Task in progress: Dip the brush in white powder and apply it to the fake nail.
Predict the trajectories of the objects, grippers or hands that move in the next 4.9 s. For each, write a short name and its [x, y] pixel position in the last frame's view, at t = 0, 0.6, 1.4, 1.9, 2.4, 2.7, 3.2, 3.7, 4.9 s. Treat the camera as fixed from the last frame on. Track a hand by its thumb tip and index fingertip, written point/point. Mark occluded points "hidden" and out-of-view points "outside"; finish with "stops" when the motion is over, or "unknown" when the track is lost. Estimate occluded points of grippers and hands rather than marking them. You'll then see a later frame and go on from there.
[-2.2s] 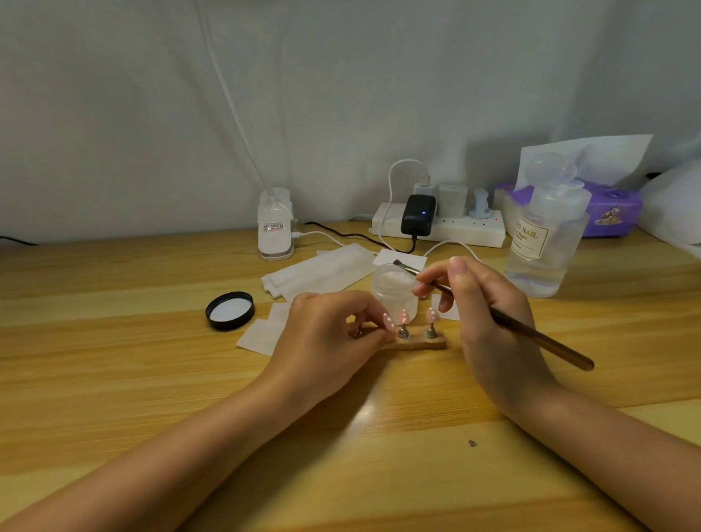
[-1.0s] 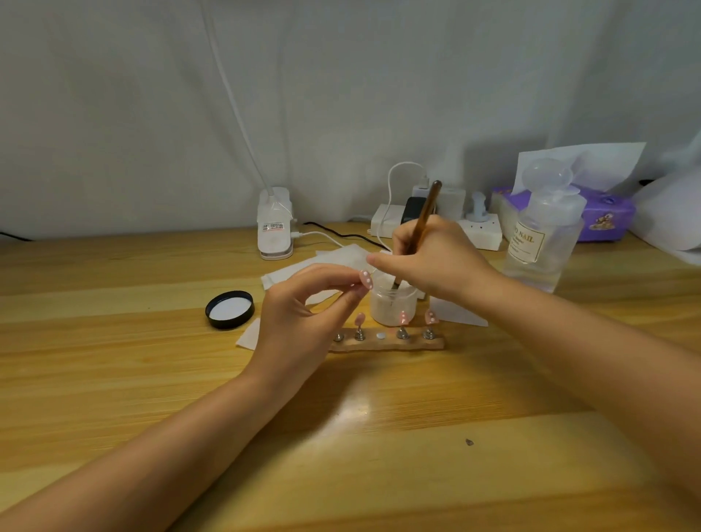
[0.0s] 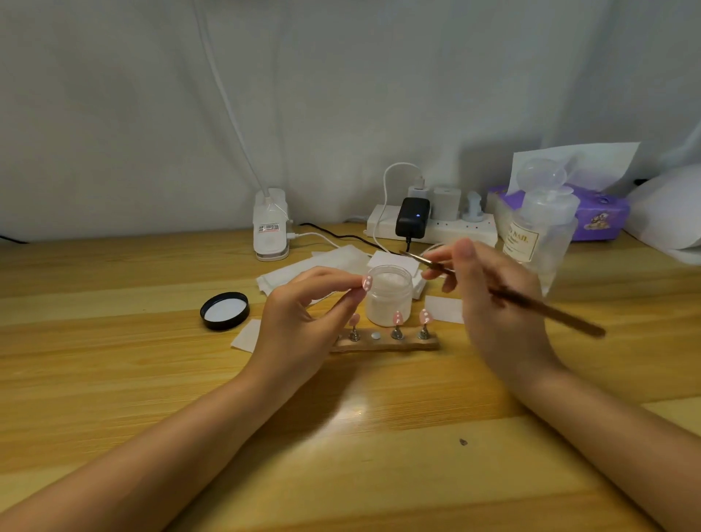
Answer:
brown-handled nail brush: [502, 293] [494, 331] [479, 331] [470, 331] [487, 330] [472, 330] [486, 332] [492, 333] [478, 337]
left hand: [365, 294]/[376, 267] [365, 300]/[377, 273] [367, 298]/[374, 278] [366, 297]/[371, 278] [364, 299]/[373, 282] [364, 298]/[373, 279] [365, 297]/[375, 281] [366, 297]/[374, 280] [367, 295]/[369, 286]
right hand: [453, 232]/[426, 255] [455, 267]/[405, 301] [436, 273]/[399, 296] [430, 271]/[389, 299] [447, 270]/[403, 311] [428, 275]/[391, 302] [443, 272]/[399, 313] [450, 273]/[403, 308] [429, 276]/[388, 314]

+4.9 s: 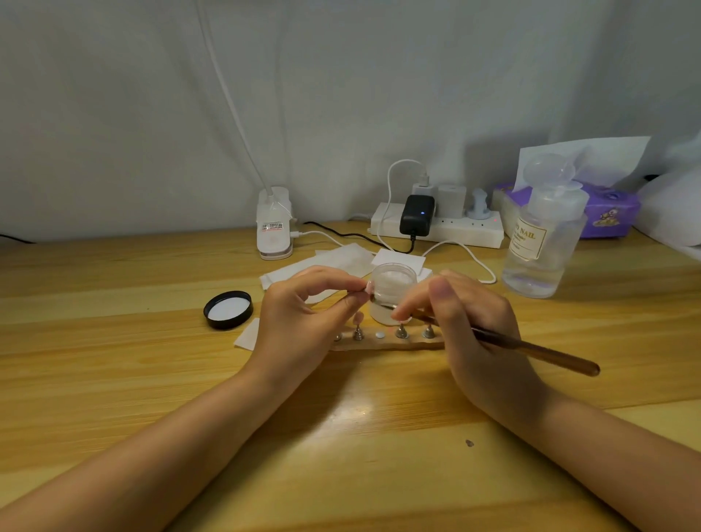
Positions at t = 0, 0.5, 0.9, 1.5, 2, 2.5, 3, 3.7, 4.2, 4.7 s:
brown-handled nail brush: [485, 335] [490, 339] [490, 339] [474, 329] [455, 331] [484, 341] [469, 335] [487, 345] [483, 333] [469, 330]
right hand: [434, 273]/[393, 311] [443, 273]/[395, 319] [438, 275]/[397, 321] [432, 270]/[392, 297] [399, 290]/[385, 287] [436, 274]/[398, 314] [421, 283]/[395, 306] [433, 284]/[400, 323] [440, 274]/[403, 309] [426, 275]/[393, 303]

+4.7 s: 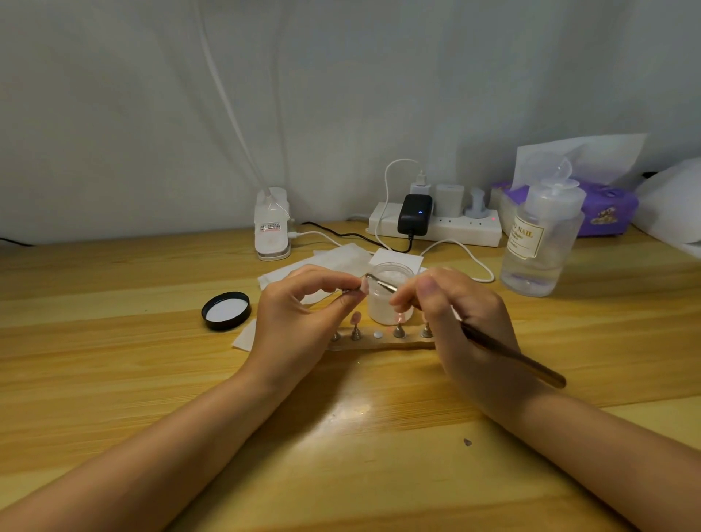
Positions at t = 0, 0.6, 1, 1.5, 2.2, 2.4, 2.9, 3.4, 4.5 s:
brown-handled nail brush: [466, 329] [476, 341] [472, 342] [479, 339] [468, 335] [472, 344] [466, 324] [467, 326] [459, 331]
left hand: [365, 291]/[368, 278] [365, 293]/[368, 280] [364, 293]/[367, 282] [366, 290]/[367, 282] [365, 292]/[368, 271] [366, 293]/[368, 272] [355, 291]/[374, 265] [356, 290]/[373, 269] [363, 289]/[376, 271]
right hand: [423, 274]/[390, 303] [419, 284]/[388, 321] [417, 284]/[385, 324] [430, 279]/[395, 322] [417, 280]/[386, 311] [418, 277]/[384, 311] [417, 275]/[388, 287] [421, 270]/[388, 300] [413, 277]/[385, 296]

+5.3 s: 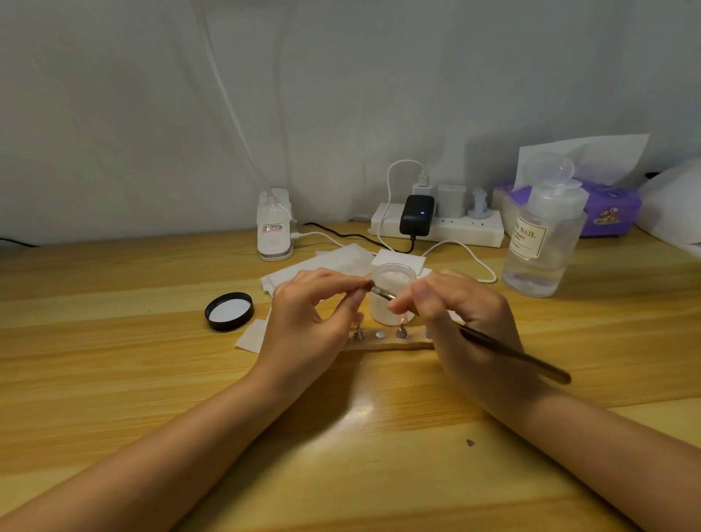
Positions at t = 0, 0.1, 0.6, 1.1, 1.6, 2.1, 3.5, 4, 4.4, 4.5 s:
brown-handled nail brush: [470, 333] [489, 334] [475, 328] [469, 329] [492, 329] [491, 323] [479, 328] [472, 327] [477, 323] [478, 328]
right hand: [421, 277]/[390, 306] [437, 274]/[403, 319] [429, 274]/[396, 298] [425, 274]/[392, 303] [444, 270]/[403, 313] [445, 265]/[406, 302] [431, 273]/[396, 299] [426, 276]/[391, 301] [430, 271]/[397, 299] [419, 276]/[392, 312]

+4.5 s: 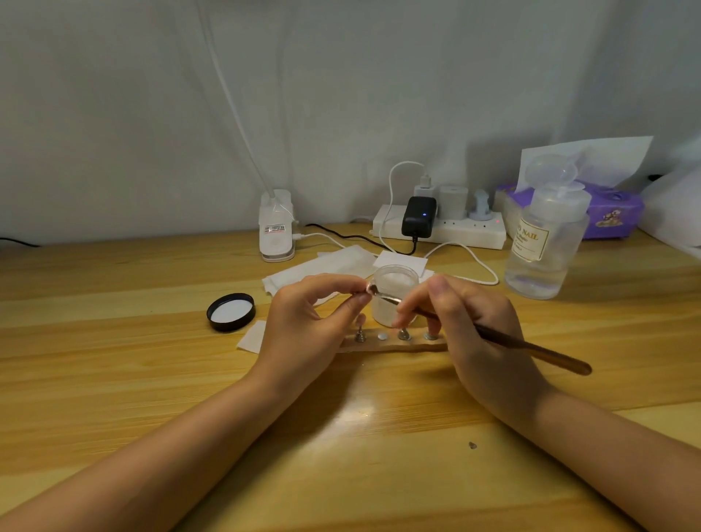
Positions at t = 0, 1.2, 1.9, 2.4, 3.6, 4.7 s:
brown-handled nail brush: [481, 330] [477, 334] [472, 326] [477, 337] [469, 327] [459, 322]
pink dotted fake nail on metal peg: [370, 289] [370, 288] [370, 286] [369, 286] [367, 282] [387, 296]
left hand: [370, 295]/[379, 279] [370, 295]/[376, 274] [370, 295]/[376, 274] [370, 294]/[375, 270] [359, 290]/[380, 271] [386, 307]/[396, 277]
right hand: [422, 278]/[394, 314] [429, 279]/[396, 315] [432, 274]/[396, 294] [422, 283]/[390, 316] [427, 277]/[391, 297] [384, 305]/[390, 275]

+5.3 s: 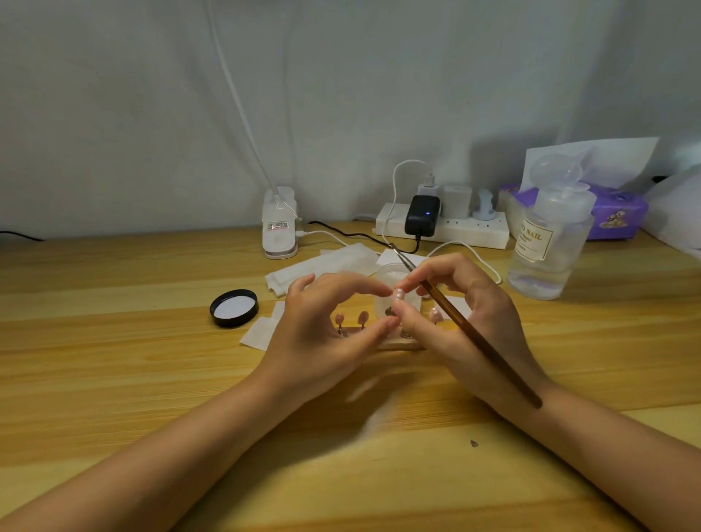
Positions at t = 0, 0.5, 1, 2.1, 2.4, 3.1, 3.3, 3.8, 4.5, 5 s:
brown-handled nail brush: [464, 326] [449, 339] [464, 338] [460, 343] [472, 329] [419, 234] [417, 231] [487, 226] [507, 228] [512, 240]
pink dotted fake nail on metal peg: [396, 299] [384, 323] stops
pink dotted fake nail on metal peg: [406, 325] [406, 325] [406, 325] [389, 312] [384, 299] [367, 283] stops
left hand: [412, 323]/[403, 285] [390, 344]/[378, 300] [385, 344]/[372, 304] [391, 322]/[381, 310] [385, 309]/[390, 294] [370, 298]/[376, 274] stops
right hand: [388, 299]/[401, 278] [379, 324]/[381, 304] [394, 323]/[399, 300] [381, 317]/[390, 289] [387, 293]/[403, 274] [363, 243]/[397, 260] [363, 232]/[397, 250] [443, 198]/[459, 234] [468, 198]/[474, 233] [478, 203]/[479, 238]

